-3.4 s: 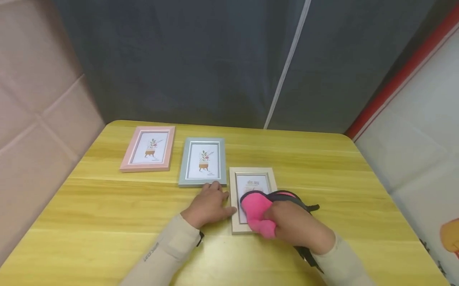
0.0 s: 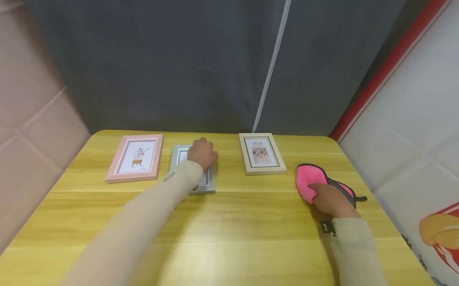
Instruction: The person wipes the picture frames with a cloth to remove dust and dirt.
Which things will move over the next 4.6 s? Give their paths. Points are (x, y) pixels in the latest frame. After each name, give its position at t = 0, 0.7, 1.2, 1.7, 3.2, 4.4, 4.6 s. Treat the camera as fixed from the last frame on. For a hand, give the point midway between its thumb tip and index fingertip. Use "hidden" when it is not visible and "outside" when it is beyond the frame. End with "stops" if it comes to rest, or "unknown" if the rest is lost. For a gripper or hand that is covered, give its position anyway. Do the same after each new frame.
pink and gray cleaning cloth: (320, 184) (320, 183) (320, 183) (319, 184) (233, 217) (230, 220) (230, 227)
light blue picture frame: (193, 168) (201, 179) (215, 208) (215, 214) stops
left hand: (212, 154) (183, 159) (196, 185) (196, 188) (192, 203) stops

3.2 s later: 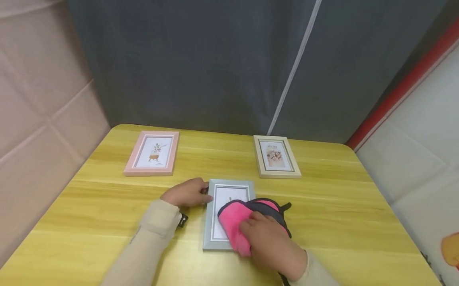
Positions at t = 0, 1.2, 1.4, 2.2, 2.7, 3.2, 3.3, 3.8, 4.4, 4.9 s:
pink and gray cleaning cloth: (247, 219) (245, 222) (244, 229) (244, 209) (243, 192) (244, 203) (243, 216) (244, 225) (243, 191) (245, 207)
right hand: (245, 243) (247, 241) (246, 255) (242, 230) (237, 211) (246, 221) (247, 234) (247, 247) (241, 211) (247, 224)

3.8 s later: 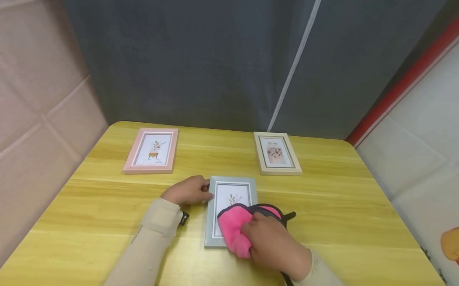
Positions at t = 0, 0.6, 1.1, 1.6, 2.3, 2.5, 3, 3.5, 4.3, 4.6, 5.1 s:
pink and gray cleaning cloth: (246, 222) (244, 189) (246, 205) (246, 221) (244, 186) (252, 180) (260, 181) (260, 181) (233, 184) (237, 182) (255, 185)
left hand: (208, 199) (208, 199) (208, 199) (208, 198) (209, 198) (209, 198) (211, 198) (209, 219) stops
right hand: (249, 245) (242, 209) (249, 222) (248, 246) (243, 204) (253, 193) (256, 190) (254, 193) (224, 200) (236, 196) (246, 202)

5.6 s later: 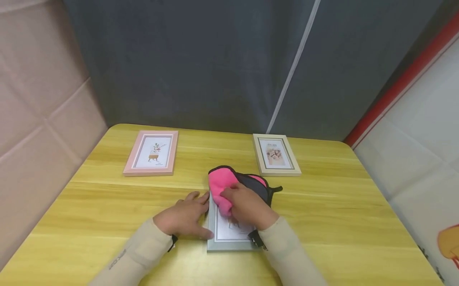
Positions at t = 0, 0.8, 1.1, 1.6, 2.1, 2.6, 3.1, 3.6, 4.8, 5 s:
pink and gray cleaning cloth: (235, 187) (257, 186) (253, 188) (234, 188) (256, 186) (247, 188) (234, 187) (255, 187) (242, 187) (252, 188)
right hand: (225, 204) (249, 202) (245, 203) (227, 208) (247, 202) (238, 206) (224, 204) (250, 204) (237, 206) (247, 204)

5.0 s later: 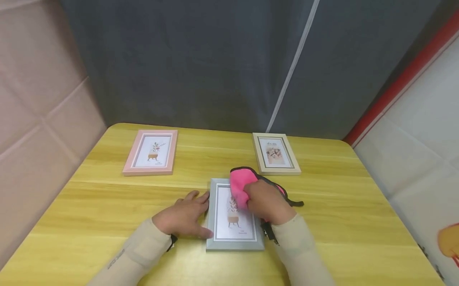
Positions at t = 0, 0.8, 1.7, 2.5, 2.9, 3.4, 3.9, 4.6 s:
pink and gray cleaning cloth: (252, 187) (232, 187) (250, 187) (232, 188) (230, 219) (232, 220) (231, 191) (233, 226)
right hand: (247, 203) (223, 207) (238, 203) (225, 205) (225, 236) (218, 244) (218, 210) (225, 248)

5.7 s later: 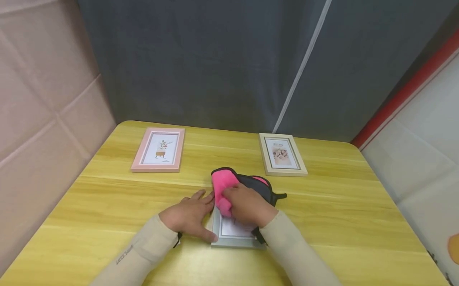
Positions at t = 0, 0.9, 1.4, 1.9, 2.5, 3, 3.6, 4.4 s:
pink and gray cleaning cloth: (237, 188) (237, 213) (238, 187) (236, 210) (237, 207) (237, 189) (239, 223) (256, 217)
right hand: (226, 206) (224, 237) (224, 209) (229, 231) (225, 231) (224, 208) (229, 248) (252, 240)

